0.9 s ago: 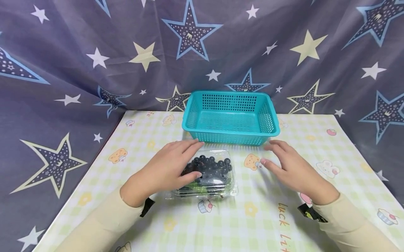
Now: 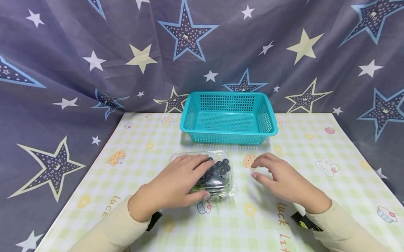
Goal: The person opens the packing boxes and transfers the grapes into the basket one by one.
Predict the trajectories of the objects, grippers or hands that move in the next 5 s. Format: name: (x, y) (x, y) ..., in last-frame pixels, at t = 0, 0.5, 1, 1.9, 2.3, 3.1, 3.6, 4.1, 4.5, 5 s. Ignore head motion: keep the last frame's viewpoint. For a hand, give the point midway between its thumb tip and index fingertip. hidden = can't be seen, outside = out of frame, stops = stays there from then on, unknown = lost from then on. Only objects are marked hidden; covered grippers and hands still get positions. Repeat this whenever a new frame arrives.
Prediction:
left hand: (207, 176) (214, 182) (215, 189) (214, 180) stops
right hand: (246, 170) (239, 181) (235, 189) (231, 190) stops

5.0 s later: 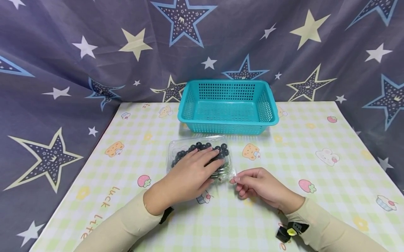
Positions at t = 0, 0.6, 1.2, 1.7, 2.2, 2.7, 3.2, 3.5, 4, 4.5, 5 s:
left hand: (213, 169) (211, 168) (204, 169) (194, 170) (189, 169) (188, 167) unknown

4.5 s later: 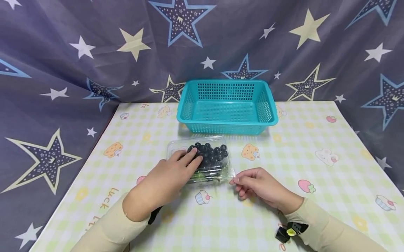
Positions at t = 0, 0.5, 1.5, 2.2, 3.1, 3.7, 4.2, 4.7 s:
left hand: (187, 170) (186, 170) (182, 164) (184, 166) (183, 159) (179, 151) (178, 146) (174, 136)

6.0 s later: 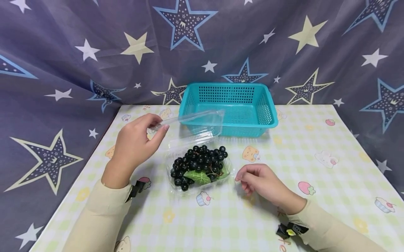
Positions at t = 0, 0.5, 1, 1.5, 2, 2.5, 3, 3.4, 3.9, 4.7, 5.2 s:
bunch of dark grapes with green leaves: (199, 167) (199, 167) (199, 167) (198, 167) (201, 171) (205, 169) (216, 162) (226, 155) (229, 151) (241, 137) (251, 125)
right hand: (233, 177) (219, 177) (218, 172) (215, 164) (215, 155) (215, 147) (219, 139) (226, 129) (230, 121) (246, 99) (258, 81)

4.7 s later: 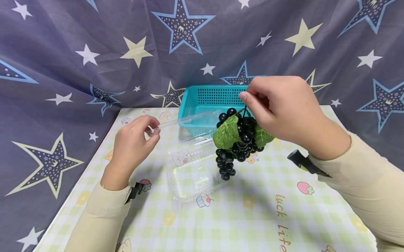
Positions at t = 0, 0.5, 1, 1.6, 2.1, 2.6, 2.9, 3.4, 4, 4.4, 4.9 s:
bunch of dark grapes with green leaves: (239, 139) (248, 127) (258, 118) (262, 108) (264, 98) (264, 95) (263, 89) (259, 84) (241, 94) (236, 99) (231, 105)
right hand: (243, 102) (255, 84) (269, 69) (272, 59) (272, 47) (270, 41) (269, 36) (264, 32) (244, 53) (234, 67) (229, 80)

